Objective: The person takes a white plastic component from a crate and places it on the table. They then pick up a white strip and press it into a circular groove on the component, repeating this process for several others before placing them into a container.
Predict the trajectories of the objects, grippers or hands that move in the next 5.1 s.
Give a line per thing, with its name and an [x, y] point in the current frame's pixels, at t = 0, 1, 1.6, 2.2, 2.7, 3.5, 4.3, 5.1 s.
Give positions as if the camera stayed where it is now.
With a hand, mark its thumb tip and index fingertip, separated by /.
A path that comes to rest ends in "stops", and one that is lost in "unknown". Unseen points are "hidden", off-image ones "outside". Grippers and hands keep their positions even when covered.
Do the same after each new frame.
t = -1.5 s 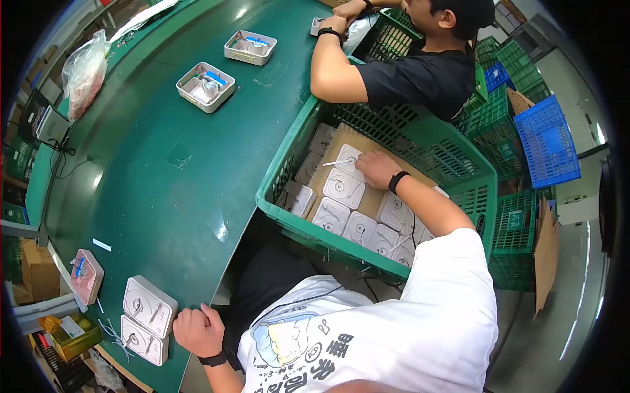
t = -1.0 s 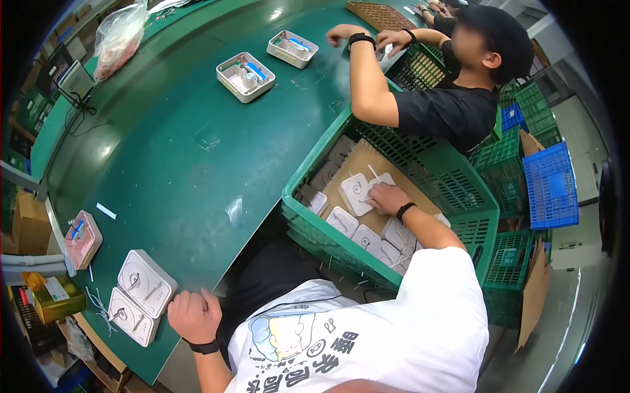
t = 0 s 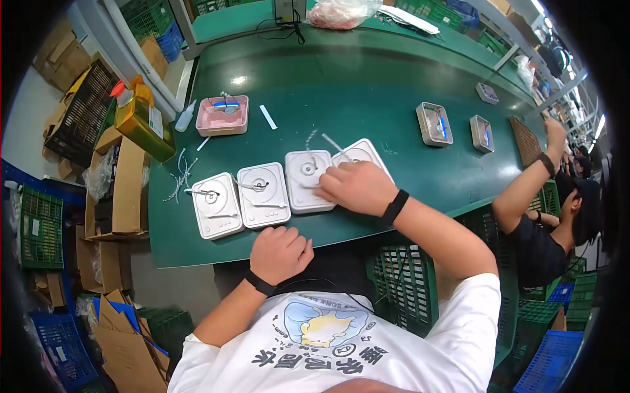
white plastic housing with attached strip: [362, 167] [361, 182] [360, 192] [363, 186] stops
left hand: [307, 242]/[295, 250] [357, 215]/[358, 172] [342, 222]/[356, 147] [354, 219]/[363, 140] stops
right hand: [323, 191]/[334, 184] [368, 181]/[371, 172] [370, 185]/[374, 177] [376, 185]/[379, 179] [369, 184]/[371, 177] [372, 179]/[385, 176] [372, 179]/[379, 172] [370, 177]/[378, 171]

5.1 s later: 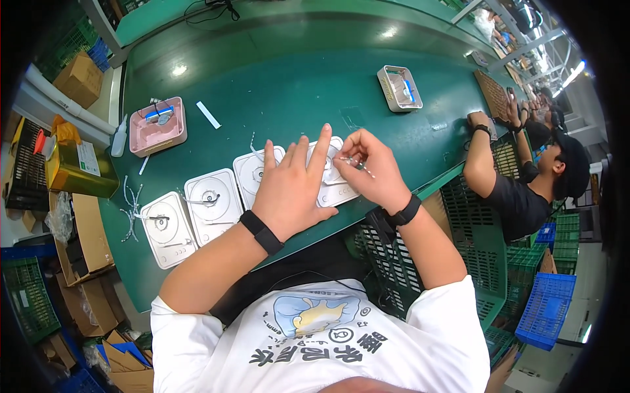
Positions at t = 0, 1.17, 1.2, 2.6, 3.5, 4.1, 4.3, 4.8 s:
right hand: [337, 162]/[345, 154] [332, 155]/[328, 139] [331, 155]/[327, 139] [326, 171]/[322, 161] [327, 167]/[330, 158] [324, 166]/[329, 158] [329, 163]/[336, 153] [331, 155]/[338, 158]

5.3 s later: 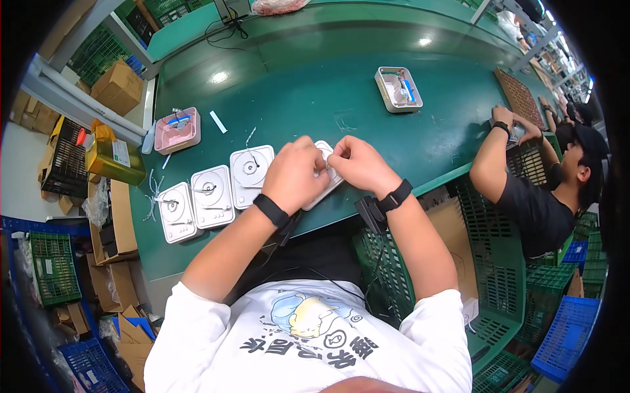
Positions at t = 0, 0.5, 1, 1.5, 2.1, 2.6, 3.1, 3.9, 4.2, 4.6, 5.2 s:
white plastic housing with attached strip: [323, 174] [322, 165] [349, 110] [413, 84] stops
white plastic housing with attached strip: [252, 175] [252, 175] [252, 175] [257, 167] [272, 151] [272, 146] stops
left hand: [322, 173]/[315, 165] [313, 170]/[316, 140] [257, 146]/[249, 121] [263, 197]/[244, 127] [269, 137]/[268, 116] [264, 140]/[264, 131] [265, 139]/[264, 131] [263, 138]/[264, 132] [263, 137]/[264, 132] [263, 138]/[264, 133] [264, 134]/[260, 130]
right hand: [326, 158]/[336, 159] [328, 170]/[328, 141] [341, 129]/[363, 97] [314, 109]/[326, 101] [286, 136]/[287, 132] [285, 137]/[288, 130] [284, 137]/[287, 126] [284, 140]/[283, 135] [284, 140]/[283, 136] [282, 137]/[279, 128] [281, 135]/[273, 125]

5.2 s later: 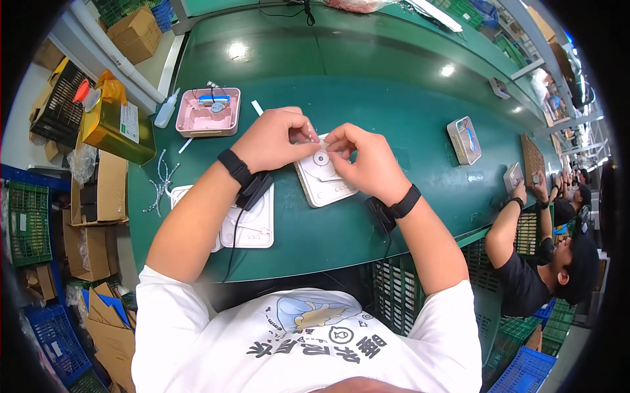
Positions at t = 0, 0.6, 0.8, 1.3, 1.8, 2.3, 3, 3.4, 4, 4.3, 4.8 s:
white plastic housing with attached strip: [325, 171] [326, 170] [322, 171] [326, 171] [321, 175] [329, 178] [331, 178] [330, 178] [313, 165] [317, 168] [319, 168]
left hand: [316, 150]/[310, 142] [308, 170]/[301, 172] [310, 153]/[308, 150] [318, 152]/[319, 148] [318, 157]/[319, 150] [319, 167]/[315, 160] [327, 179]/[322, 157] [329, 178]/[322, 155] [315, 163]/[317, 151] [315, 171]/[314, 168] [314, 173]/[311, 165]
right hand: [333, 155]/[327, 142] [336, 163]/[319, 153] [337, 162]/[320, 154] [333, 159]/[333, 157] [315, 178]/[325, 172] [343, 176]/[344, 168] [343, 173]/[340, 164] [340, 169]/[337, 159] [336, 166]/[347, 158] [335, 169]/[342, 163] [335, 174]/[338, 167]

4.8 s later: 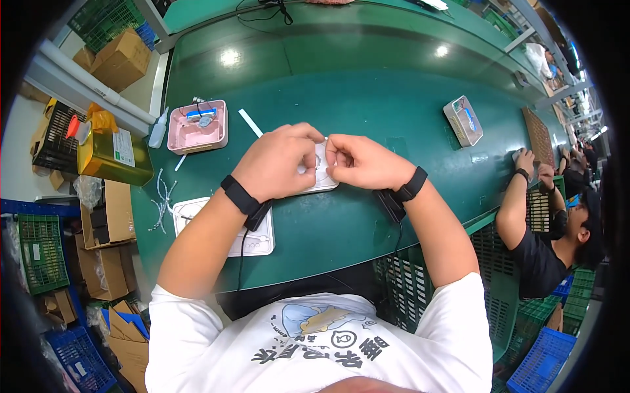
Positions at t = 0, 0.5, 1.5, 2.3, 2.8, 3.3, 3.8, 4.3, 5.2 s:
white plastic housing with attached strip: [313, 167] [314, 156] [452, 135] stops
white plastic housing with attached strip: [249, 228] [249, 228] [249, 228] [309, 175] stops
left hand: [309, 173]/[306, 165] [309, 173]/[311, 140] [272, 87]/[285, 89] [299, 139]/[293, 141] [298, 143]/[294, 144] stops
right hand: [331, 171]/[334, 164] [333, 159]/[328, 137] [277, 239]/[257, 177] [331, 165]/[330, 155] [321, 170]/[317, 161] [322, 168]/[320, 160] [326, 168]/[329, 162] [328, 159]/[331, 155] [323, 168]/[321, 163]

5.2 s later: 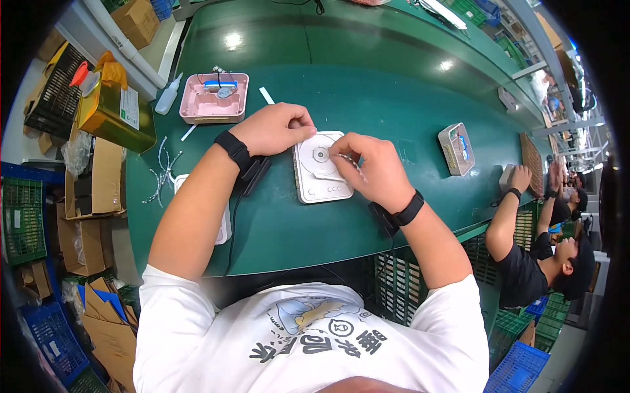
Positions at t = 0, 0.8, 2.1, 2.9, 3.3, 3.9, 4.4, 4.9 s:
white plastic housing with attached strip: [322, 167] [323, 168] [324, 167] [319, 164] [316, 161] [319, 163] [316, 178] [310, 200]
left hand: [312, 132]/[306, 133] [314, 134]/[307, 133] [313, 133]/[306, 133] [314, 142]/[308, 132] [301, 139]/[292, 132] [315, 194]/[311, 163] [306, 216]/[308, 165] [303, 234]/[316, 189]
right hand: [338, 160]/[338, 155] [338, 164]/[337, 153] [338, 159]/[339, 152] [330, 147]/[329, 130] [331, 147]/[321, 138] [331, 153]/[320, 147] [318, 185]/[327, 180] [332, 191]/[337, 184]

